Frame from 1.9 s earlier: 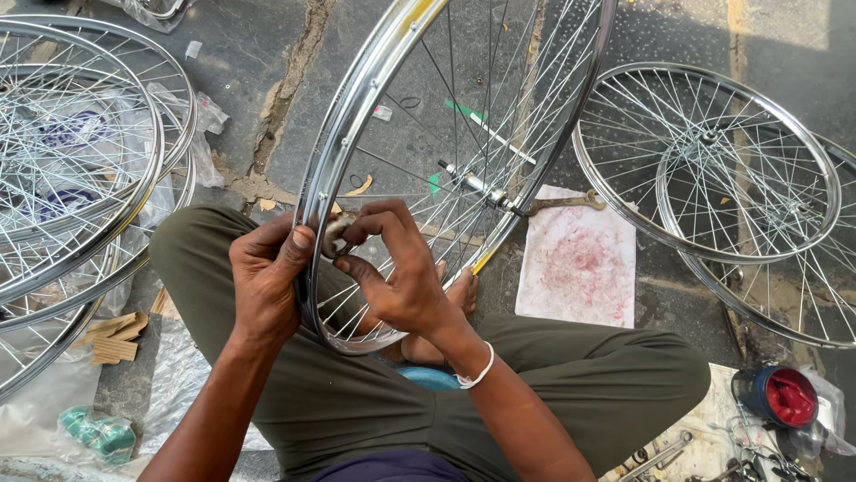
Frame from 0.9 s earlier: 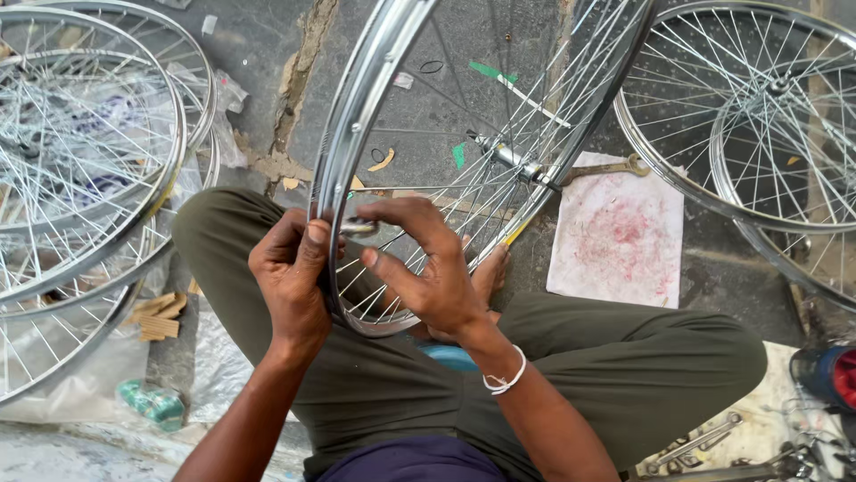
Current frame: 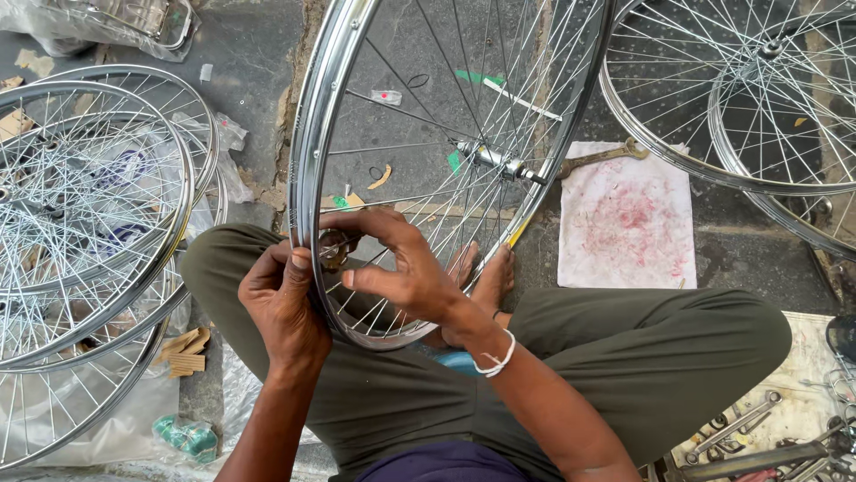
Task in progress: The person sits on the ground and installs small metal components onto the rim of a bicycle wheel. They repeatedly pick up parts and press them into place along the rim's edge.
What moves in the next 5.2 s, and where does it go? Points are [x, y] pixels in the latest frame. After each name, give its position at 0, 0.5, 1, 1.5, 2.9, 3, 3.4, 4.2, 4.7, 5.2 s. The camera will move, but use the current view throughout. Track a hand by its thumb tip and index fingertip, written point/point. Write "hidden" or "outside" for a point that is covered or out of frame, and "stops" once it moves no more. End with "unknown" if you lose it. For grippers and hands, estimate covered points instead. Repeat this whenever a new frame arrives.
chrome spoked bicycle wheel: [488, 155] [490, 157] [486, 156] [488, 158] [485, 157] [484, 157] [480, 157] [445, 171] [462, 164] [465, 162]
small round metal spoke key: [333, 248] [345, 248] [348, 246] [344, 244] [345, 225] [344, 243] [355, 233] [345, 262] [339, 253] [352, 254]
left hand: [296, 248]/[308, 249] [303, 241]/[315, 235] [324, 257]/[342, 240] [306, 234]/[315, 239] [313, 247]/[326, 231] [316, 246]/[324, 229] [316, 241]/[336, 231] [306, 258]/[329, 244] [308, 247]/[324, 236] [313, 252]/[331, 238]
right hand: [343, 282]/[320, 229] [348, 258]/[358, 238] [340, 261]/[351, 250] [346, 260]/[361, 234] [344, 261]/[338, 233] [354, 270]/[341, 230] [355, 264]/[356, 236] [347, 278]/[350, 238] [338, 272]/[339, 257] [349, 263]/[354, 249]

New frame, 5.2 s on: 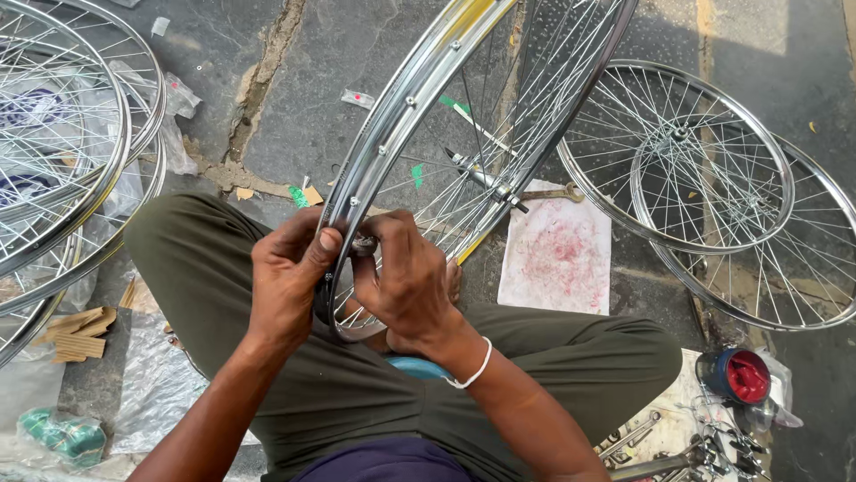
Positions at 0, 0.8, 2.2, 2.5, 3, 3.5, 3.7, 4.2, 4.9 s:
chrome spoked bicycle wheel: [481, 178] [478, 179] [492, 179] [490, 178] [489, 177] [492, 178] [489, 176] [501, 179] [518, 181]
small round metal spoke key: [362, 245] [357, 237] [366, 243] [363, 235] [364, 237] [368, 240] [362, 230] [374, 234] [372, 195]
left hand: [328, 237]/[341, 227] [328, 225]/[337, 222] [337, 229]/[349, 227] [331, 229]/[337, 237] [331, 233]/[342, 228] [335, 238]/[352, 232] [330, 225]/[335, 237] [328, 214]/[348, 208] [341, 188]/[344, 182]
right hand: [356, 253]/[367, 240] [355, 266]/[371, 245] [371, 245]/[380, 228] [352, 271]/[354, 234] [370, 269]/[378, 218] [365, 261]/[376, 237] [355, 271]/[347, 235] [362, 262]/[381, 242] [372, 189]/[392, 145]

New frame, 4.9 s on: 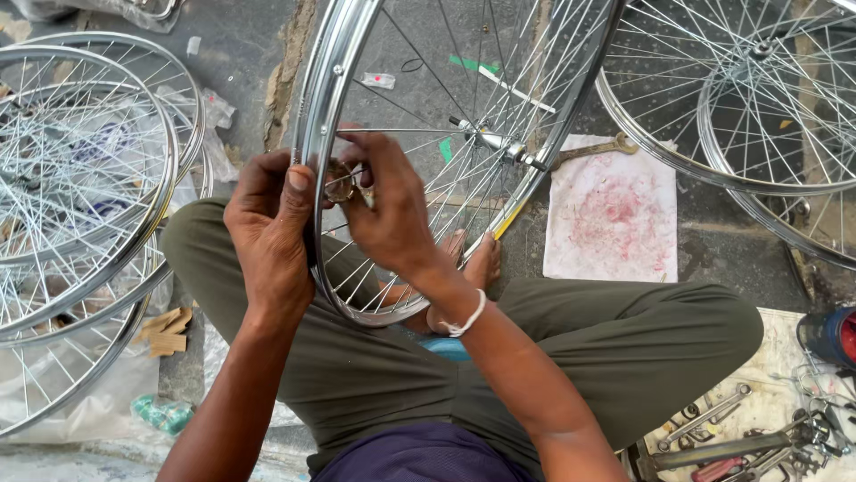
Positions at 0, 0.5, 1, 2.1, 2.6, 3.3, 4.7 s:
chrome spoked bicycle wheel: [492, 142] [486, 144] [482, 148] [480, 139] [465, 146] [466, 139] [454, 154]
small round metal spoke key: [340, 182] [326, 185] [340, 191] [347, 175] [334, 182] hidden [319, 205]
left hand: [294, 181]/[305, 174] [289, 179]/[302, 181] [299, 173]/[311, 173] [310, 186]/[331, 181] [299, 176]/[315, 183] [312, 182]/[325, 180] [282, 192]/[293, 198]
right hand: [341, 176]/[350, 126] [326, 222]/[308, 162] [332, 197]/[353, 189] [339, 217]/[352, 187] [336, 234]/[322, 172] [343, 186]/[351, 182] [336, 236]/[326, 207]

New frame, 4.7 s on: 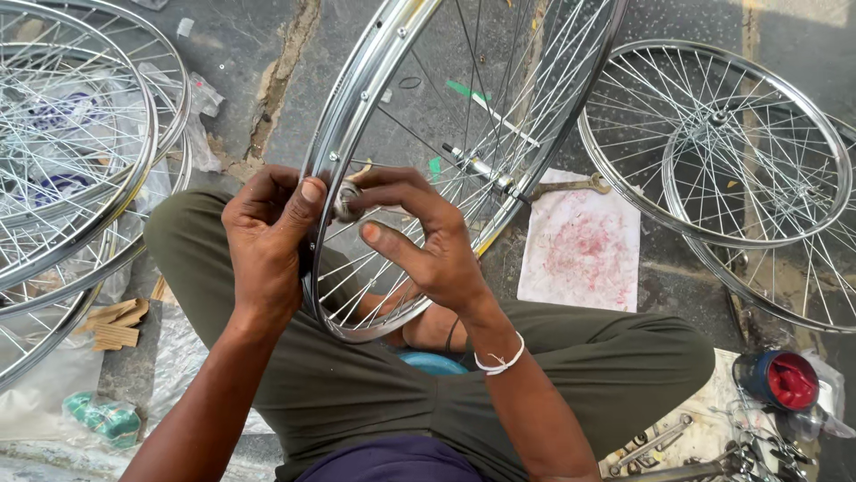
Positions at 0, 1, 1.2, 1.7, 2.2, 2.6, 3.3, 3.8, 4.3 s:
chrome spoked bicycle wheel: [480, 169] [484, 170] [477, 174] [482, 167] [488, 170] [487, 176] [502, 160] [511, 163] [499, 170]
small round metal spoke key: [348, 202] [359, 206] [360, 205] [361, 207] [382, 204] [378, 210] [369, 200] [369, 194] [393, 203]
left hand: [310, 184]/[316, 191] [323, 179]/[333, 181] [330, 199]/[357, 192] [338, 182]/[344, 190] [351, 200]/[374, 203] [345, 203]/[367, 199] [337, 188]/[351, 188] [341, 191]/[346, 193] [297, 149]/[334, 175]
right hand: [360, 234]/[355, 205] [357, 211]/[368, 200] [343, 219]/[359, 207] [372, 215]/[388, 197] [367, 224]/[382, 212] [363, 230]/[378, 213] [370, 207]/[377, 214] [370, 213]/[378, 184] [383, 225]/[407, 208]

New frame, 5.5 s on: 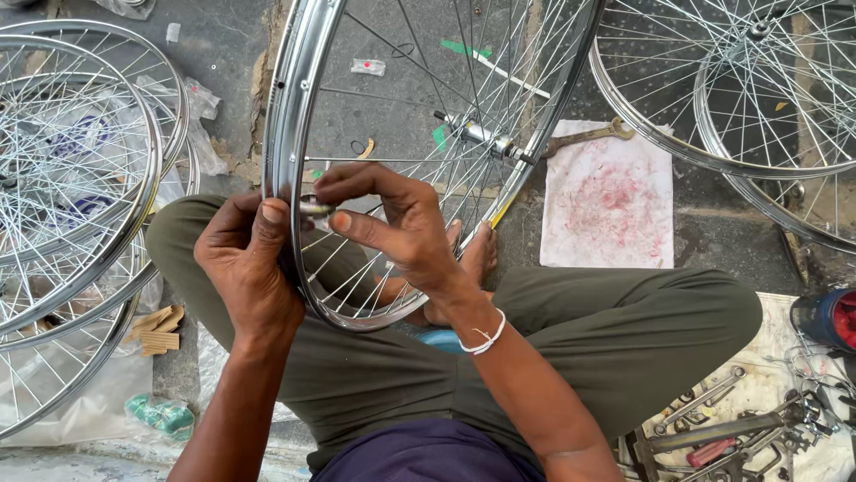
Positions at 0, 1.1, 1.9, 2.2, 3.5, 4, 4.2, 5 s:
chrome spoked bicycle wheel: [475, 134] [472, 133] [475, 139] [463, 143] [453, 145] [454, 133] [461, 144] [472, 133]
small round metal spoke key: [316, 208] [335, 196] [335, 206] [329, 204] hidden hidden [345, 205] [337, 204]
left hand: [267, 206]/[275, 195] [295, 212]/[316, 202] [289, 201]/[300, 195] [285, 206]/[308, 203] [282, 203]/[317, 214] [289, 202]/[308, 210] [299, 209]/[320, 203] [289, 194]/[301, 190]
right hand: [331, 227]/[327, 195] [315, 221]/[332, 187] [331, 213]/[336, 189] [336, 233]/[337, 204] [358, 236]/[360, 181] [334, 234]/[337, 200] [336, 234]/[336, 207] [335, 218]/[331, 192]

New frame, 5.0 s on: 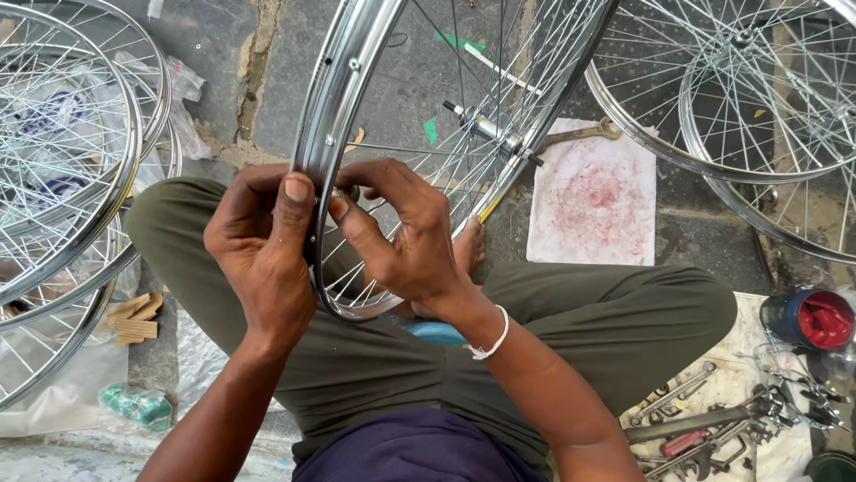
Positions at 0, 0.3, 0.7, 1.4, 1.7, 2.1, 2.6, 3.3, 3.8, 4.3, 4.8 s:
chrome spoked bicycle wheel: [487, 129] [480, 134] [468, 139] [447, 138] [450, 152] [412, 137] [419, 168] [445, 197] [415, 119] [490, 131] [542, 122]
small round metal spoke key: [342, 195] [341, 197] [342, 207] [344, 203] hidden hidden hidden hidden [239, 395] [452, 215] [431, 192]
left hand: [295, 182]/[305, 180] [293, 147]/[318, 160] [317, 171]/[347, 191] [273, 174]/[307, 201] [297, 188]/[315, 217] [290, 197]/[331, 181] [71, 147]/[96, 162] [294, 232]/[291, 226] [281, 401]/[198, 381] [358, 198]/[358, 157] [348, 187]/[368, 184]
right hand: [340, 210]/[338, 182] [332, 212]/[331, 183] [331, 226]/[330, 190] [360, 223]/[363, 191] [336, 213]/[336, 187] [478, 194]/[477, 184] [407, 241]/[407, 213] [432, 241]/[434, 210] [269, 451]/[289, 395] [437, 240]/[450, 213] [419, 239]/[433, 210]

